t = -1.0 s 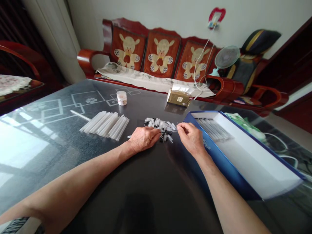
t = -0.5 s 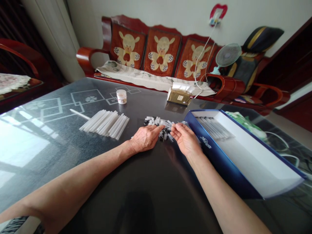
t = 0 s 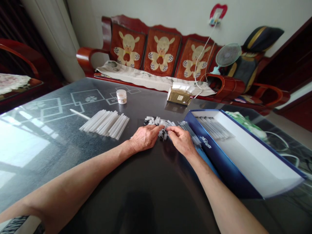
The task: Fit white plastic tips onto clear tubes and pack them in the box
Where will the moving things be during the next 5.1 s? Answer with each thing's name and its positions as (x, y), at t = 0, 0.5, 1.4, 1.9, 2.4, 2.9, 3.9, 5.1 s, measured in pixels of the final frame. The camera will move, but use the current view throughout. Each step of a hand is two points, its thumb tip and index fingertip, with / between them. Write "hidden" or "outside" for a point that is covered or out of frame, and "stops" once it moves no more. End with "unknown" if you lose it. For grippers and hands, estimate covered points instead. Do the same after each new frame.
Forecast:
translucent white pen tube: hidden hidden (148, 134) (148, 134) (148, 133) (148, 133) (148, 133) (155, 114)
small dark pen tip: hidden (168, 137) (163, 132) (162, 132) (163, 133) (163, 133) (164, 134) hidden
left hand: (157, 133)/(163, 127) (157, 132)/(162, 127) (161, 135)/(161, 132) (161, 135)/(161, 135) (162, 136)/(161, 135) (161, 136)/(160, 136) (162, 137)/(161, 136) (157, 121)/(156, 124)
right hand: (169, 131)/(166, 131) (169, 139)/(166, 137) (164, 134)/(163, 130) (163, 134)/(162, 131) (165, 134)/(163, 136) (166, 136)/(166, 136) (166, 138)/(166, 136) (173, 126)/(170, 130)

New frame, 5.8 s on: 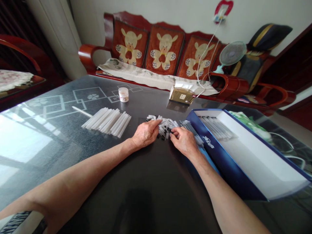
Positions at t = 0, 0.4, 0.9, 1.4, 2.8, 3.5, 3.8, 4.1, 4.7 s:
translucent white pen tube: (160, 123) (162, 128) (163, 129) (162, 130) (163, 132) (222, 124) (216, 129) hidden hidden
translucent white pen cap: (172, 133) (174, 126) (170, 127) (170, 130) hidden hidden hidden hidden hidden
left hand: (158, 127)/(162, 121) (162, 131)/(164, 126) (162, 132)/(163, 128) (162, 132)/(160, 132) (163, 136)/(161, 132) (155, 126)/(162, 119) (155, 126)/(161, 122) (155, 126)/(156, 124) (151, 122)/(154, 117)
right hand: (172, 134)/(170, 132) (176, 125)/(176, 124) (172, 126)/(173, 125) (172, 133)/(168, 128) (166, 135)/(163, 134) (228, 127)/(225, 129) (222, 125)/(224, 129) (207, 116)/(204, 116) (181, 127)/(176, 129)

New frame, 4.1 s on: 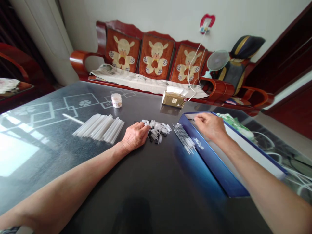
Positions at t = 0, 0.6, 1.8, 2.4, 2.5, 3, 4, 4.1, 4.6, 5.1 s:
translucent white pen tube: (73, 119) (73, 119) (73, 119) (73, 119) (73, 119) (73, 119) (104, 112) (136, 121) (157, 123) (155, 121)
pile of translucent white tubes: (99, 128) (99, 128) (108, 134) (115, 136) (118, 136) (116, 135) stops
left hand: (148, 130)/(150, 128) (144, 127)/(147, 122) (125, 124)/(112, 119) (133, 123)/(120, 121) (129, 120)/(116, 119) (114, 117)/(104, 118) (106, 119)/(109, 110) (134, 120)/(140, 118) (158, 130)/(157, 118) (156, 129)/(162, 124)
right hand: (196, 119)/(194, 119) (173, 131)/(169, 133) (173, 131)/(167, 133) (173, 131)/(167, 133) (172, 131)/(167, 133) (172, 132)/(167, 133) (171, 131)/(167, 134) (172, 131)/(167, 133) (163, 136)/(162, 134) (182, 130)/(179, 127)

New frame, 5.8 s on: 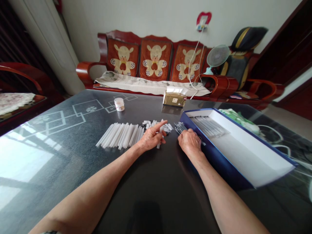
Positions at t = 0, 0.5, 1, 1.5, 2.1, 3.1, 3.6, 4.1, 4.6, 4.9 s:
translucent white pen tube: (159, 140) (156, 133) hidden hidden (148, 136) hidden hidden (149, 135) stops
thin pen refill: (182, 132) (179, 131) (183, 123) (171, 129) (167, 130) hidden hidden hidden hidden hidden
small dark pen tip: hidden hidden hidden hidden hidden hidden (160, 139) (165, 130) stops
left hand: (163, 135)/(167, 123) (163, 129)/(160, 127) (162, 132)/(167, 124) (161, 133)/(166, 127) (163, 131)/(162, 132) (154, 128)/(159, 120) (156, 130)/(160, 121) (162, 133)/(162, 131) (162, 133)/(162, 132) (162, 134)/(161, 134)
right hand: (182, 135)/(182, 137) (179, 125)/(177, 123) (190, 119)/(186, 122) (180, 123)/(175, 124) (176, 124)/(174, 122) (167, 136)/(162, 136) (161, 139)/(158, 138) (167, 130)/(164, 127) stops

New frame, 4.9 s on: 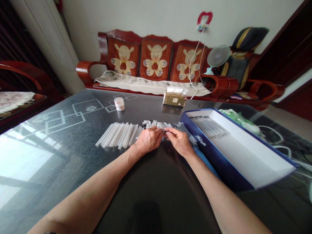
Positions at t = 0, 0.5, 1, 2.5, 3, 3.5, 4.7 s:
translucent white pen tube: (149, 135) (150, 134) (151, 134) (151, 134) (151, 134) (151, 135) (157, 126)
left hand: (162, 133)/(161, 134) (163, 134)/(162, 135) (164, 136)/(162, 137) (165, 137)/(162, 137) (164, 136)/(162, 137) (165, 137)/(161, 138) (157, 128)/(161, 123)
right hand: (166, 132)/(163, 129) (168, 133)/(165, 131) (170, 128)/(167, 137) (169, 132)/(166, 138) (168, 134)/(166, 136) (167, 133)/(166, 139) (168, 138)/(165, 133)

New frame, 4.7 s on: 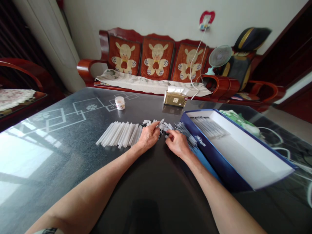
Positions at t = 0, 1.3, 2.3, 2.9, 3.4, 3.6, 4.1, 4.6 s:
translucent white pen tube: (157, 126) (161, 135) (164, 134) (165, 134) (177, 124) (213, 122) (205, 127) hidden
translucent white pen cap: (167, 135) (170, 130) (168, 133) (171, 134) (188, 125) hidden hidden hidden
left hand: (158, 128)/(161, 123) (166, 135)/(165, 142) (164, 136)/(162, 139) (164, 135)/(161, 135) (167, 135)/(166, 122) (165, 138)/(166, 134) (166, 140)/(164, 142) (144, 131)/(144, 129)
right hand: (168, 138)/(165, 132) (172, 130)/(172, 128) (171, 130)/(171, 130) (168, 136)/(168, 125) (192, 125)/(188, 124) (217, 123)/(215, 123) (210, 124)/(209, 124) (169, 136)/(165, 134)

